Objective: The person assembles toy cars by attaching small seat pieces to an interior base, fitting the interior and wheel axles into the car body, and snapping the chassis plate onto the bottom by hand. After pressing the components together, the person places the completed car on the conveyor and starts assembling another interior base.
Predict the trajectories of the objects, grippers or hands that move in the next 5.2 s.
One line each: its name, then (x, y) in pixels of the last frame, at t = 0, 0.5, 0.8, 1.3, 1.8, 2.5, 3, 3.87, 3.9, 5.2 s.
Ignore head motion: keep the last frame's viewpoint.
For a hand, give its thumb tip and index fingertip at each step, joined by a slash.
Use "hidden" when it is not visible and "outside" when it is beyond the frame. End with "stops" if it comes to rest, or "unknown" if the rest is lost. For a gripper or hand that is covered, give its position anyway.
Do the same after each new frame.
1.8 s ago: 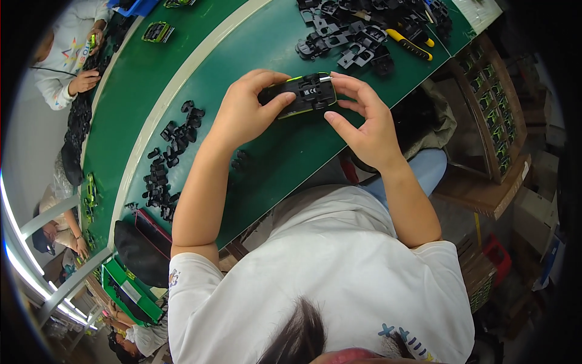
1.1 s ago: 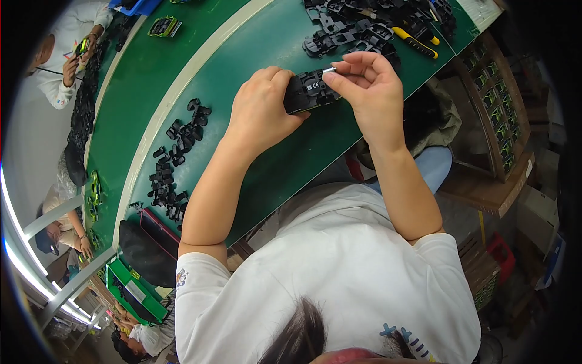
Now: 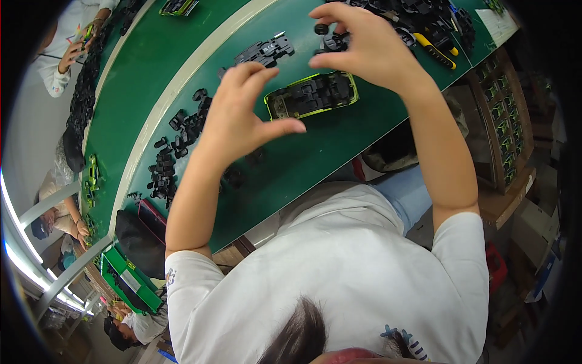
lime green toy car body: (311, 96) (311, 96) (313, 97) (315, 94) (313, 94) (313, 94) (313, 94) (313, 94) (313, 94) (321, 110)
black car interior base with seats: (316, 95) (316, 95) (316, 95) (317, 94) (308, 102) (336, 160) (335, 162) (334, 159) (334, 159) (329, 110)
metal axle with two black wheels: (321, 40) (305, 57) stops
left hand: (295, 121)/(273, 71) (281, 124)/(261, 76) (256, 124)/(243, 91) (285, 106)/(291, 86) (269, 123)/(267, 101) (325, 175)/(326, 149) (323, 169)/(329, 148) (324, 169)/(331, 144) (324, 170)/(330, 143) (319, 133)/(322, 93)
right hand: (317, 60)/(313, 15) (345, 101)/(332, 59) (348, 109)/(326, 71) (346, 108)/(330, 66) (356, 118)/(358, 51) (356, 156)/(349, 145) (358, 156)/(347, 146) (357, 150)/(346, 146) (356, 151)/(345, 146) (352, 125)/(347, 74)

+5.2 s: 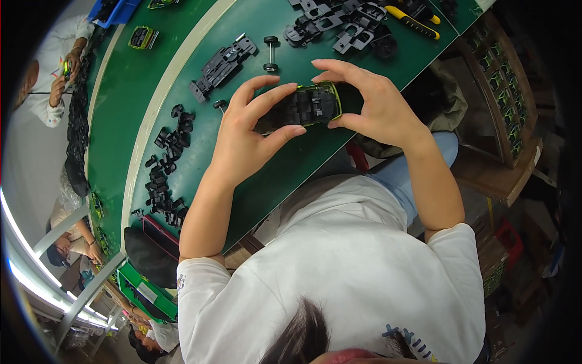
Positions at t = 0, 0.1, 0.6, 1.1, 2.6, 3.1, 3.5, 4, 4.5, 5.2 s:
lime green toy car body: (296, 106) (297, 107) (298, 108) (301, 110) (297, 114) (300, 115) (301, 118) (301, 123) (303, 124) (305, 126)
black car interior base with seats: (300, 106) (302, 107) (303, 108) (306, 109) (300, 113) (303, 114) (305, 118) (304, 122) (307, 124) (308, 126)
left hand: (298, 131)/(293, 89) (299, 131)/(293, 89) (300, 135)/(295, 95) (294, 129)/(297, 102) (288, 125)/(277, 96) (292, 122)/(282, 98) (294, 126)/(285, 100) (293, 131)/(284, 103) (293, 131)/(287, 103) (297, 133)/(289, 105)
right hand: (333, 118)/(316, 65) (333, 119)/(317, 66) (332, 122)/(320, 72) (332, 119)/(335, 95) (332, 122)/(334, 99) (335, 122)/(337, 98) (343, 123)/(338, 104) (342, 128)/(341, 105) (336, 123)/(342, 106) (325, 125)/(344, 112)

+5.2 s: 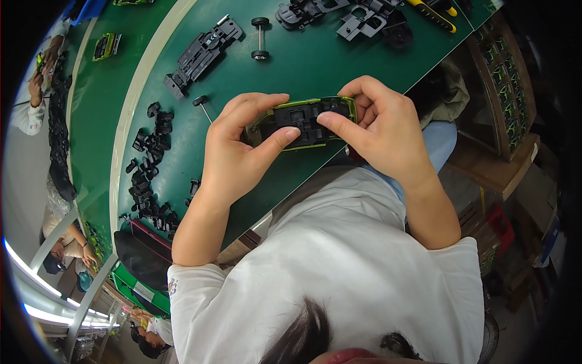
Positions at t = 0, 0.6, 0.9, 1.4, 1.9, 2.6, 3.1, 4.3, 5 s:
left hand: (292, 131)/(282, 99) (294, 134)/(283, 100) (297, 156)/(279, 106) (287, 146)/(283, 102) (290, 153)/(280, 102) (282, 125)/(282, 107) (278, 123)/(280, 104) (278, 160)/(268, 145) (285, 164)/(274, 150)
right hand: (324, 123)/(345, 106) (335, 123)/(342, 102) (334, 117)/(341, 92) (336, 114)/(341, 91) (331, 101)/(335, 82) (323, 95)/(324, 79) (325, 95)/(327, 81) (334, 90)/(333, 82) (334, 88)/(332, 84)

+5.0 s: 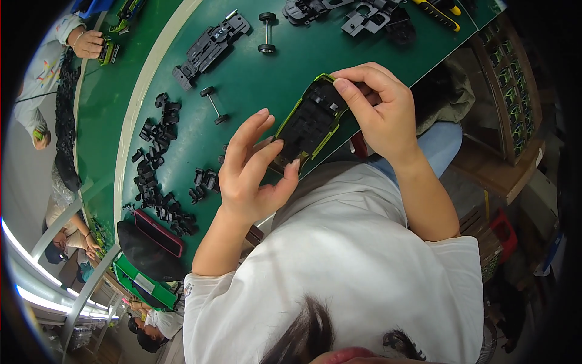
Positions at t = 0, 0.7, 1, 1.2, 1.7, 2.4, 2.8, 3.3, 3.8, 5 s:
lime green toy car body: (310, 123) (302, 117) (299, 119) (298, 117) (299, 118) (302, 123) (301, 118) (298, 120) stops
black car interior base with seats: (312, 121) (305, 115) (302, 119) (302, 116) (301, 117) (304, 123) (304, 118) stops
left hand: (289, 155)/(278, 141) (265, 138)/(260, 120) (265, 141)/(261, 122) (261, 139)/(259, 120) (263, 138)/(258, 113) (269, 148)/(262, 130) (269, 144)/(265, 125) (269, 145)/(262, 124) (273, 130)/(253, 101) (272, 114)/(268, 102)
right hand: (338, 82)/(336, 78) (346, 131)/(332, 79) (344, 129)/(336, 83) (343, 125)/(332, 78) (337, 103)/(332, 81) (333, 99)/(328, 82) (334, 96)/(329, 80) (335, 100)/(327, 80) (322, 110)/(328, 84) (326, 114)/(330, 86)

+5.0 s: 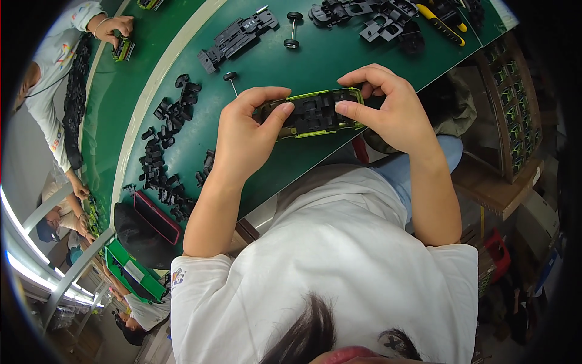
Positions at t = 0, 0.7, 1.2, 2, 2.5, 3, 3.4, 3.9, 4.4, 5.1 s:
lime green toy car body: (310, 114) (311, 114) (311, 114) (311, 114) (311, 114) (311, 114) (311, 114) (311, 110) (316, 103) (335, 128)
black chassis plate: (238, 39) (238, 39) (238, 39) (238, 39) (238, 43) (242, 22) (245, 27) stops
black car interior base with seats: (314, 114) (317, 112) (317, 112) (317, 112) (317, 112) (317, 112) (317, 112) (318, 108) (317, 100) (341, 119)
left hand: (289, 105)/(285, 95) (257, 99)/(249, 86) (247, 144)/(239, 128) (226, 123)/(219, 114) (205, 98)/(200, 93) (207, 102)/(205, 98) (236, 106)/(232, 99) (287, 156)/(297, 161) (337, 102)/(321, 89) (357, 149)/(342, 120)
right hand: (339, 110)/(344, 86) (365, 138)/(366, 79) outside (447, 86)/(449, 74) (262, 42)/(229, 21) (263, 27)/(247, 3) (353, 124)/(323, 71) (348, 129)/(337, 83) (343, 158)/(361, 99) (361, 101)/(341, 70)

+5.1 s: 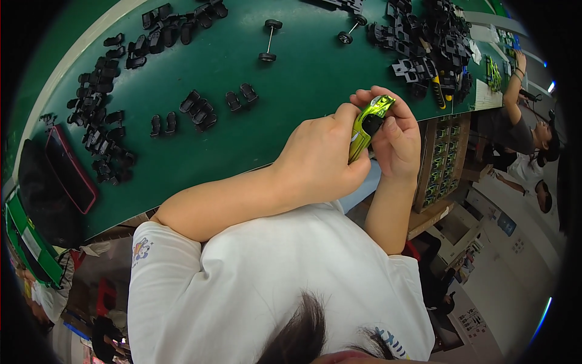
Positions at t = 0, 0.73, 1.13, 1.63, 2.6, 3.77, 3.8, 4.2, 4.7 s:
lime green toy car body: (364, 130) (364, 130) (361, 124) (360, 125) (360, 125) (359, 121) (358, 121) (362, 117) (360, 116)
black car interior base with seats: (372, 125) (370, 125) (365, 121) (364, 123) (365, 123) (362, 121) stops
left hand: (357, 153)/(348, 122) (355, 153)/(348, 113) (357, 147)/(346, 113) (353, 146)/(345, 113) (357, 145)/(345, 111) (361, 141)/(348, 106) (362, 142)/(347, 106) (362, 134)/(347, 99) (359, 134)/(345, 106)
right hand: (387, 119)/(371, 84) (372, 125)/(365, 89) (364, 120)/(360, 88) (363, 123)/(359, 94) (376, 115)/(363, 96) (364, 127)/(357, 99) (363, 127)/(357, 99) (366, 127)/(360, 100) (366, 132)/(364, 105)

